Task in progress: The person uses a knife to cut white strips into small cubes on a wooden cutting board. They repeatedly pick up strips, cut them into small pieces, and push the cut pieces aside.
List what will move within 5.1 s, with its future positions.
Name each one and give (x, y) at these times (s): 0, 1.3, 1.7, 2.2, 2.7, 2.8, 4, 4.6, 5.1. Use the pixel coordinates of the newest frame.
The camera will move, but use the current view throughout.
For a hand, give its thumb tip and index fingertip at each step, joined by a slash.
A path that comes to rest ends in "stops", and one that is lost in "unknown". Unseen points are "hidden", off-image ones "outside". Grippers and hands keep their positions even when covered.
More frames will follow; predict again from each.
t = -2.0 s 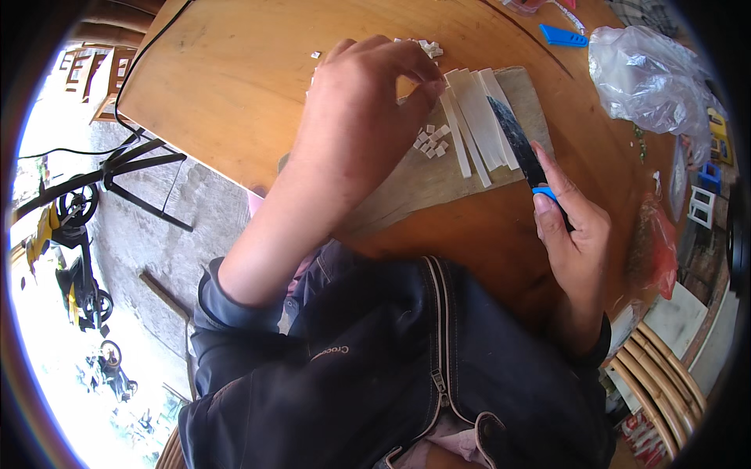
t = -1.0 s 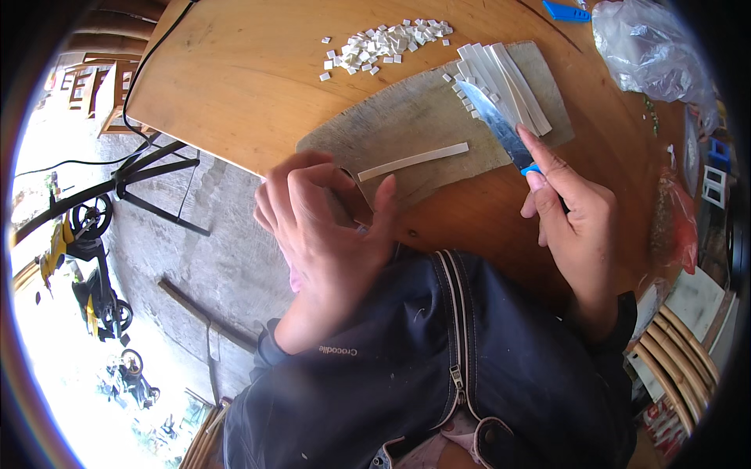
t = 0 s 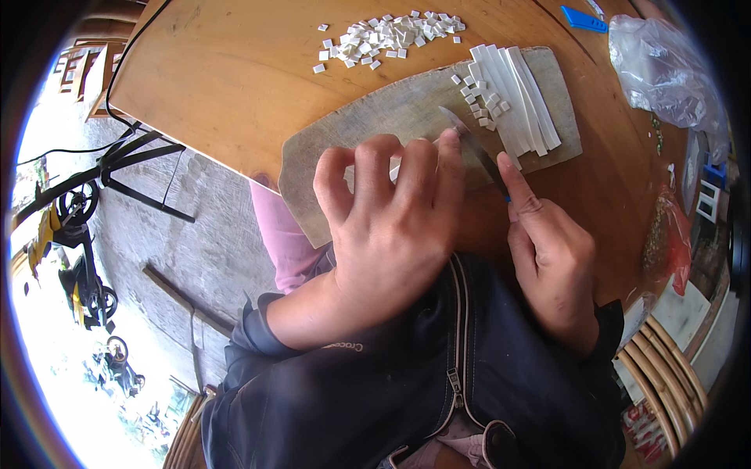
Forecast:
knife with blue handle: (485, 158) (479, 164) (484, 174) (481, 168) (478, 177) (477, 175) (481, 176) (467, 176) (464, 187)
white strip: (397, 168) (404, 161) (401, 165) (388, 171) (395, 172) (396, 172) (388, 174) (410, 160) (378, 184)
left hand: (434, 189)/(439, 137) (432, 189)/(438, 142) (428, 186)/(438, 142) (424, 194)/(434, 147) (420, 198)/(431, 151) (421, 197)/(431, 151) (414, 200)/(420, 156) (417, 201)/(420, 159) (411, 204)/(413, 164)
right hand: (515, 223)/(501, 155) (516, 239)/(501, 171) (520, 239)/(500, 175) (510, 241)/(500, 173) (510, 246)/(494, 179) (507, 246)/(491, 179) (511, 241)/(496, 176) (508, 243)/(483, 181) (499, 249)/(478, 185)

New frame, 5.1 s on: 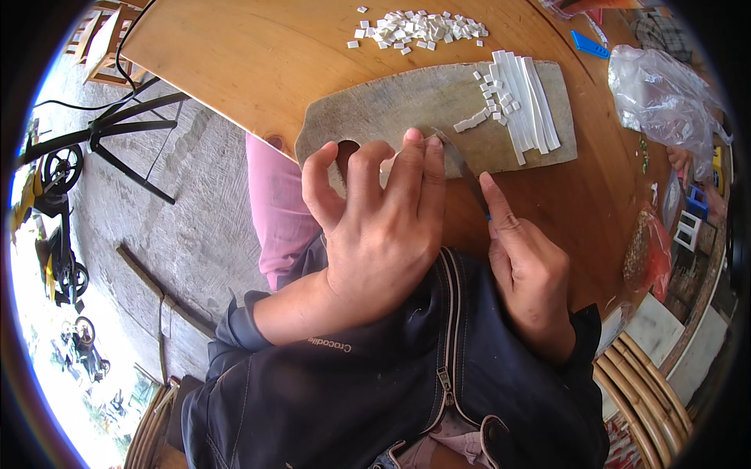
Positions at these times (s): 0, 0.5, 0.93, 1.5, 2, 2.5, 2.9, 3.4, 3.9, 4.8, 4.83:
knife with blue handle: (469, 177) (477, 172) (463, 180) (451, 182) (437, 176) (434, 187) (447, 177) (460, 226) (464, 219) (458, 237) (461, 238)
white strip: (388, 164) (416, 146) (379, 172) (394, 156) (386, 155) (382, 158) (382, 157) (378, 158) (383, 210) stops
left hand: (416, 188)/(425, 148) (410, 195)/(422, 147) (412, 194)/(423, 150) (396, 201)/(406, 156) (389, 199)/(401, 155) (384, 202)/(395, 158) (385, 198)/(396, 156) (371, 168)/(387, 141) (342, 119)/(369, 95) outside (274, 1)/outside
right hand: (495, 240)/(486, 173) (501, 237)/(493, 170) (488, 247)/(478, 180) (481, 252)/(471, 185) (477, 252)/(461, 183) (478, 264)/(456, 192) (483, 251)/(467, 183) (491, 254)/(483, 206) (496, 256)/(478, 203) (485, 259)/(476, 209) (486, 260)/(476, 209)

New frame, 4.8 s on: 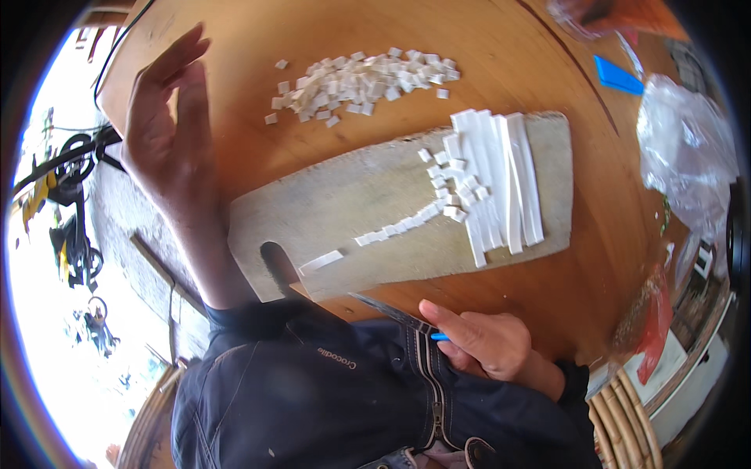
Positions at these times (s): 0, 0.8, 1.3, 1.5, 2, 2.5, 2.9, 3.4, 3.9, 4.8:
knife with blue handle: (407, 320) (424, 326) (428, 332) stops
left hand: (191, 70)/(194, 40) (217, 73)/(221, 43) (218, 73)/(232, 35) (202, 75)/(217, 43) (213, 78)/(226, 39) (216, 70)/(230, 34) (197, 73)/(210, 46) (212, 80)/(225, 42) (217, 75)/(231, 37) (218, 80)/(232, 40)
right hand: (439, 338)/(422, 299) (447, 349)/(426, 301) (447, 350)/(427, 313) stops

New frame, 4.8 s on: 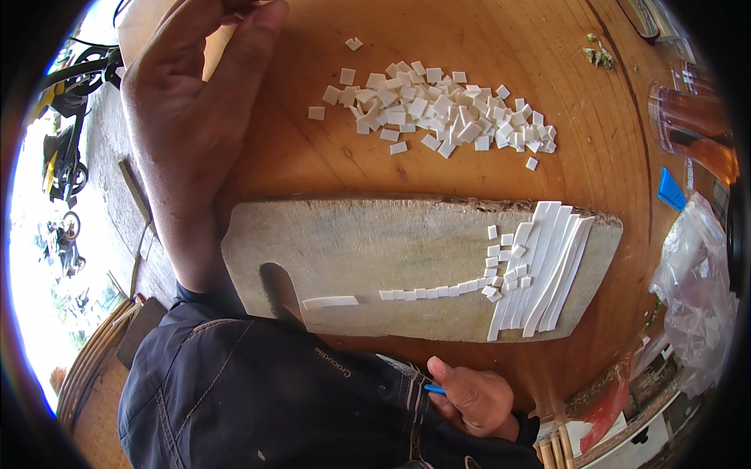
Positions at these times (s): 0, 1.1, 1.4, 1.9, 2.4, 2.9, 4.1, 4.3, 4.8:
knife with blue handle: (411, 374) (411, 374) (410, 374) (416, 371) (460, 341) (484, 316) (479, 325) (481, 324) (553, 305)
right hand: (423, 393)/(420, 361) (422, 390)/(424, 353) (423, 389)/(426, 350) (424, 388)/(428, 352) (453, 367)/(462, 328) (468, 351)/(482, 302) (464, 356)/(480, 307) (466, 356)/(484, 304) (523, 349)/(554, 284)

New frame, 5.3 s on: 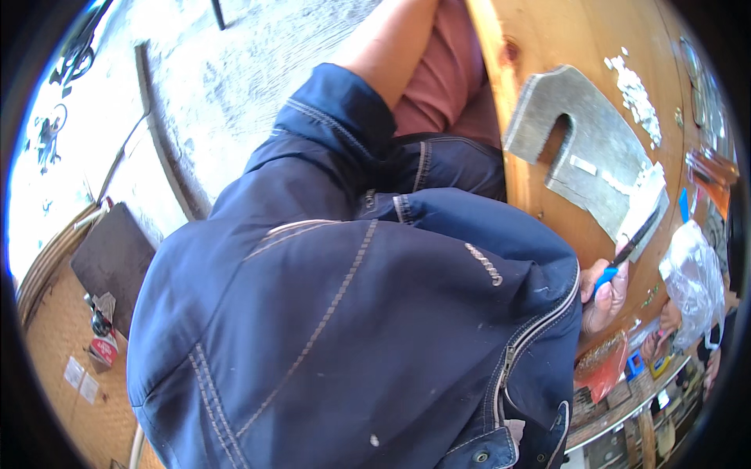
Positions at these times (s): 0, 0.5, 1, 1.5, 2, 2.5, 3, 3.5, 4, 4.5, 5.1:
knife with blue handle: (623, 254) (618, 259) (616, 259) (620, 257) (619, 257) (618, 257) (618, 257) (618, 258) (615, 256) (604, 251) (605, 245)
right hand: (607, 282)/(619, 235) (606, 290)/(608, 236) stops

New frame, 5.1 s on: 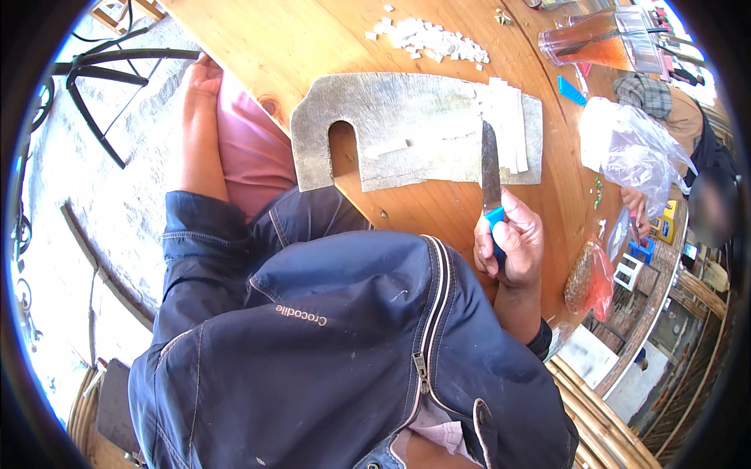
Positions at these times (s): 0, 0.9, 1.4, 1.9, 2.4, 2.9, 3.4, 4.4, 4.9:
knife with blue handle: (492, 188) (489, 193) (490, 186) (474, 181) (452, 183) (455, 175) (450, 171) (443, 175) (438, 181)
white strip: (386, 148) (386, 148) (386, 148) (386, 148) (382, 148) (413, 138) (407, 139) (408, 142) (384, 158)
left hand: (204, 50)/(207, 44) (185, 70)/(187, 64) (161, 86)/(160, 79) (377, 152)/(370, 131) (380, 153)/(372, 145) (404, 154)/(401, 144) (384, 168)/(403, 140) (374, 174)/(402, 145) (372, 180)/(405, 152)
right hand: (496, 226)/(490, 174) (494, 226)/(478, 177) (494, 220)/(481, 171) (480, 218)/(473, 171) (470, 231)/(467, 172) (474, 222)/(471, 162) (472, 217)/(461, 156) (476, 236)/(460, 172) (476, 240)/(454, 177)

